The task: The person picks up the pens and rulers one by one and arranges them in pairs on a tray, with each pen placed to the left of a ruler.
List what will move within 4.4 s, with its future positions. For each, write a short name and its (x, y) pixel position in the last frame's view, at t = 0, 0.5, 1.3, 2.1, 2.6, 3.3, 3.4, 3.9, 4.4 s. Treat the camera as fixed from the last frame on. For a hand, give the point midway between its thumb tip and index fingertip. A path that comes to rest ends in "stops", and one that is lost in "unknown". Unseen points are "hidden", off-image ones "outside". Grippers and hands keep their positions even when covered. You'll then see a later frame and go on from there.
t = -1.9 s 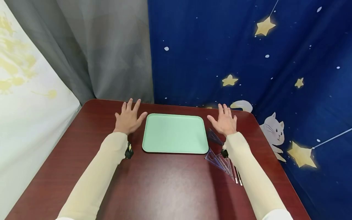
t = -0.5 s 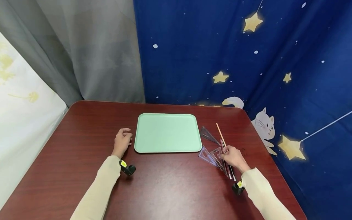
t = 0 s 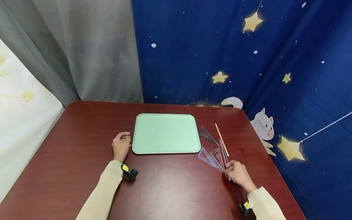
red pencil: (224, 157) (223, 156) (219, 157) (206, 160) (196, 161) (179, 156) (176, 155) (165, 150) (157, 145)
right hand: (223, 171) (223, 173) (223, 173) (208, 174) (198, 176) (181, 171) (179, 170) (166, 164) (158, 157)

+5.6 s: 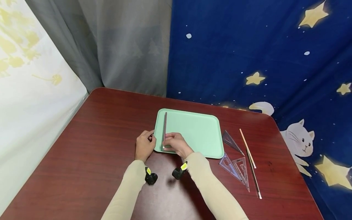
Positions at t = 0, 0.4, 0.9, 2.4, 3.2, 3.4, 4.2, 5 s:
right hand: (160, 140) (156, 141) (156, 141) (179, 146) (197, 161) (203, 164) (224, 167) (223, 168)

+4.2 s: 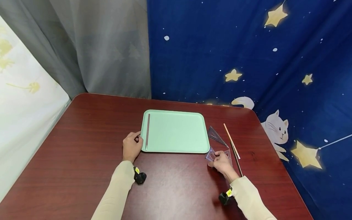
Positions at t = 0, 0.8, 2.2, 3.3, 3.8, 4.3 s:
clear bluish triangle ruler: (212, 157) (211, 157) (211, 163) (197, 160) (187, 160) (182, 155)
right hand: (210, 160) (210, 161) (211, 160) (198, 155) (188, 156) (183, 151)

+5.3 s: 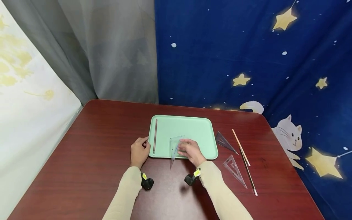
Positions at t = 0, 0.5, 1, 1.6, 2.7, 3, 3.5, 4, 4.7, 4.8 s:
clear bluish triangle ruler: (174, 147) (167, 142) (164, 138) stops
right hand: (175, 143) (167, 139) (164, 135) (164, 137) (167, 140) (172, 139) (176, 141) (183, 145) (205, 157) (208, 159)

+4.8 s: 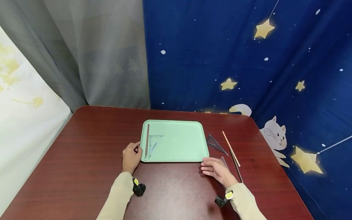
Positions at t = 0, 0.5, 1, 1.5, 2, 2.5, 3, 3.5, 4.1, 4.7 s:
black pencil: (238, 170) (238, 170) (238, 170) (238, 170) (238, 170) (239, 172) (238, 173) (231, 171) (227, 169) (219, 164)
right hand: (199, 161) (217, 169) (231, 171) (238, 175) (240, 178) (239, 181) (238, 180) (230, 177) (227, 173) (219, 169)

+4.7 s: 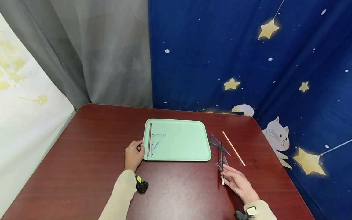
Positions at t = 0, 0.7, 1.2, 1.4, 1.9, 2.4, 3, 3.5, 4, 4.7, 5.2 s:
black pencil: (222, 163) (213, 158) (205, 153) (202, 152) (195, 148) (188, 146) (179, 143) (171, 140) (167, 141) stops
right hand: (221, 169) (212, 164) (203, 159) (202, 158) (194, 154) (187, 152) (177, 149) (168, 146) (164, 147) stops

